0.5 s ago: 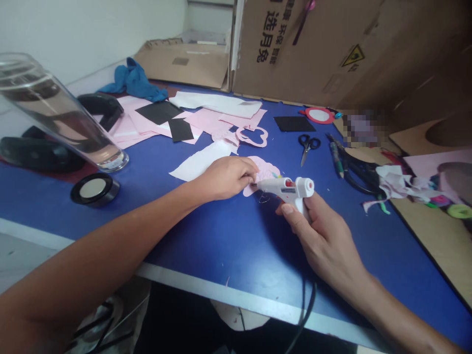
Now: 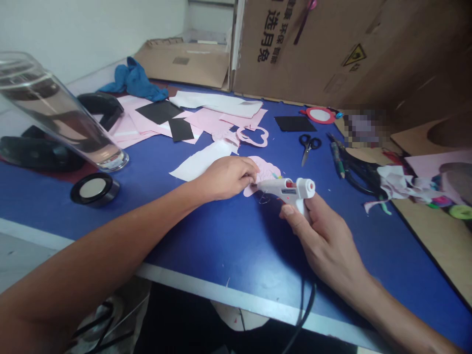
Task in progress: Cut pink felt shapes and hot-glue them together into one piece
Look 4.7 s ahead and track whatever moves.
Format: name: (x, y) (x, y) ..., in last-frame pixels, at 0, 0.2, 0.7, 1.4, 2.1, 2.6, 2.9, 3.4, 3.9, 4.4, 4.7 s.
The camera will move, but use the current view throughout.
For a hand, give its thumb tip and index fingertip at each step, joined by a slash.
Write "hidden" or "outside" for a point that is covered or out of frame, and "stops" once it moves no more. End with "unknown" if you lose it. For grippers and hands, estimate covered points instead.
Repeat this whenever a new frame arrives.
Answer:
white hot glue gun: (290, 192) (290, 192) (290, 193) (328, 182) (326, 181) (326, 181) stops
left hand: (250, 178)/(253, 189) (249, 179)/(253, 188) (250, 178)/(253, 188) (247, 180)/(254, 187) (236, 179)/(252, 190) (238, 178)/(257, 185) (236, 179)/(255, 188) (235, 180)/(254, 190) (236, 180)/(251, 192) (235, 180)/(248, 188) (243, 176)/(255, 176)
right hand: (284, 204)/(281, 202) (285, 205)/(280, 203) (283, 206)/(280, 205) (321, 189)/(307, 200) (318, 188)/(304, 199) (319, 188)/(304, 199) (319, 188)/(305, 200) (320, 187)/(305, 198) (320, 187)/(305, 200) (320, 187)/(306, 199) (322, 185)/(309, 198)

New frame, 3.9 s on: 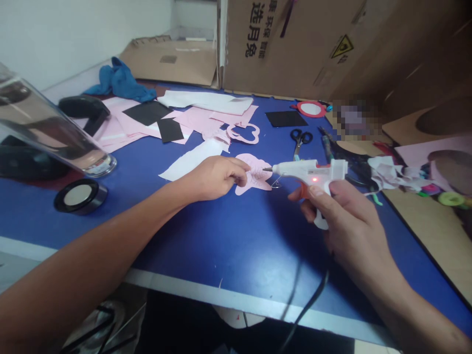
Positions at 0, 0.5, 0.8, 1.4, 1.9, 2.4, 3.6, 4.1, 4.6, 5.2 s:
white hot glue gun: (314, 175) (315, 175) (316, 173) (319, 172) (320, 172) (322, 170) stops
left hand: (228, 180)/(243, 190) (226, 179)/(240, 187) (234, 175)/(246, 174) (242, 178)/(247, 171) (234, 183)/(247, 173) (225, 176)/(249, 176) (226, 175)/(236, 183) (227, 179)/(248, 180) stops
right hand: (308, 183)/(295, 196) (308, 182)/(296, 195) (310, 181)/(299, 194) (311, 180)/(301, 193) (312, 180)/(301, 192) (316, 178)/(306, 194) stops

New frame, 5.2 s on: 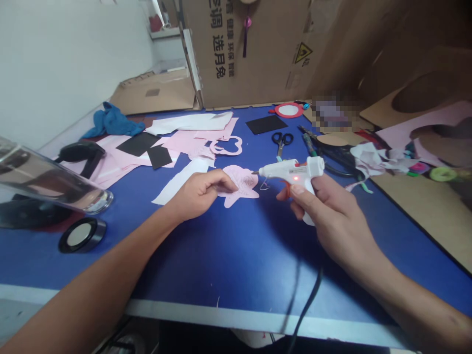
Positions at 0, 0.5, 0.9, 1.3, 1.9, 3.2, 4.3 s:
left hand: (213, 193)/(235, 192) (215, 190)/(236, 183) (218, 195)/(243, 191) (220, 196)/(244, 190) (236, 193)/(243, 194) (238, 190)/(250, 196) (237, 190)/(243, 194)

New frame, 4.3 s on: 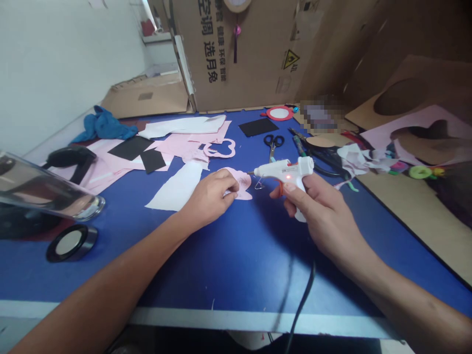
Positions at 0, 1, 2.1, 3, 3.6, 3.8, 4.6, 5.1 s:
white hot glue gun: (287, 173) (267, 164) (256, 162) (255, 162) (262, 165) (280, 175) (265, 195) (260, 195)
left hand: (230, 192)/(236, 196) (227, 196)/(238, 199) (222, 199)/(237, 205) (226, 200)/(248, 201) (224, 198)/(242, 199) (223, 196)/(242, 195) stops
right hand: (282, 181)/(276, 193) (256, 164)/(254, 173) (245, 161)/(245, 174) (244, 162)/(243, 173) (249, 165)/(247, 178) (270, 176)/(264, 190) (255, 200)/(258, 203) (250, 200)/(256, 207)

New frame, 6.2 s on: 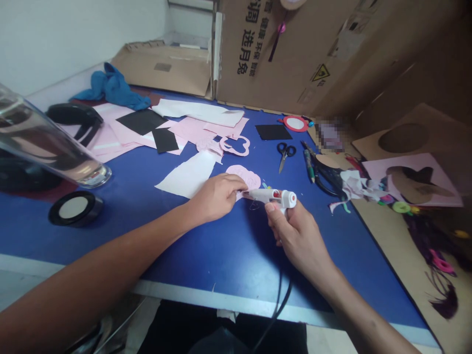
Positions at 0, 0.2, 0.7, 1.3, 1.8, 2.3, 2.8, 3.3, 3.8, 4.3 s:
white hot glue gun: (274, 199) (275, 199) (278, 201) (292, 207) (301, 208) (306, 207) (317, 207) (324, 206) stops
right hand: (267, 203)/(264, 204) (268, 202)/(264, 203) (270, 204)/(268, 209) (282, 210)/(278, 217) (292, 208)/(284, 210) (296, 208)/(289, 214) (307, 205)/(297, 223) (317, 205)/(302, 215) (317, 204)/(304, 209) (318, 204)/(304, 210)

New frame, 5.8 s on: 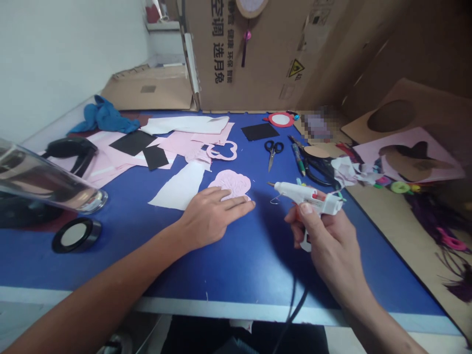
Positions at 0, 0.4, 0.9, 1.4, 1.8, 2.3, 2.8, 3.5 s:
white hot glue gun: (310, 200) (313, 198) (320, 199) (320, 200) (320, 199) (317, 201) (305, 202) (303, 201)
left hand: (226, 209)/(252, 204) (223, 206)/(248, 198) (212, 190)/(230, 178) (223, 202)/(244, 197) (227, 207)/(248, 204) (201, 183)/(219, 177) (201, 172)/(203, 171) (206, 177)/(213, 176)
right hand: (299, 200)/(291, 209) (302, 200)/(293, 211) (312, 198)/(296, 210) (310, 199)/(296, 207) (310, 200)/(298, 203) (305, 201)/(295, 208) (295, 202)/(287, 204) (295, 195)/(285, 204)

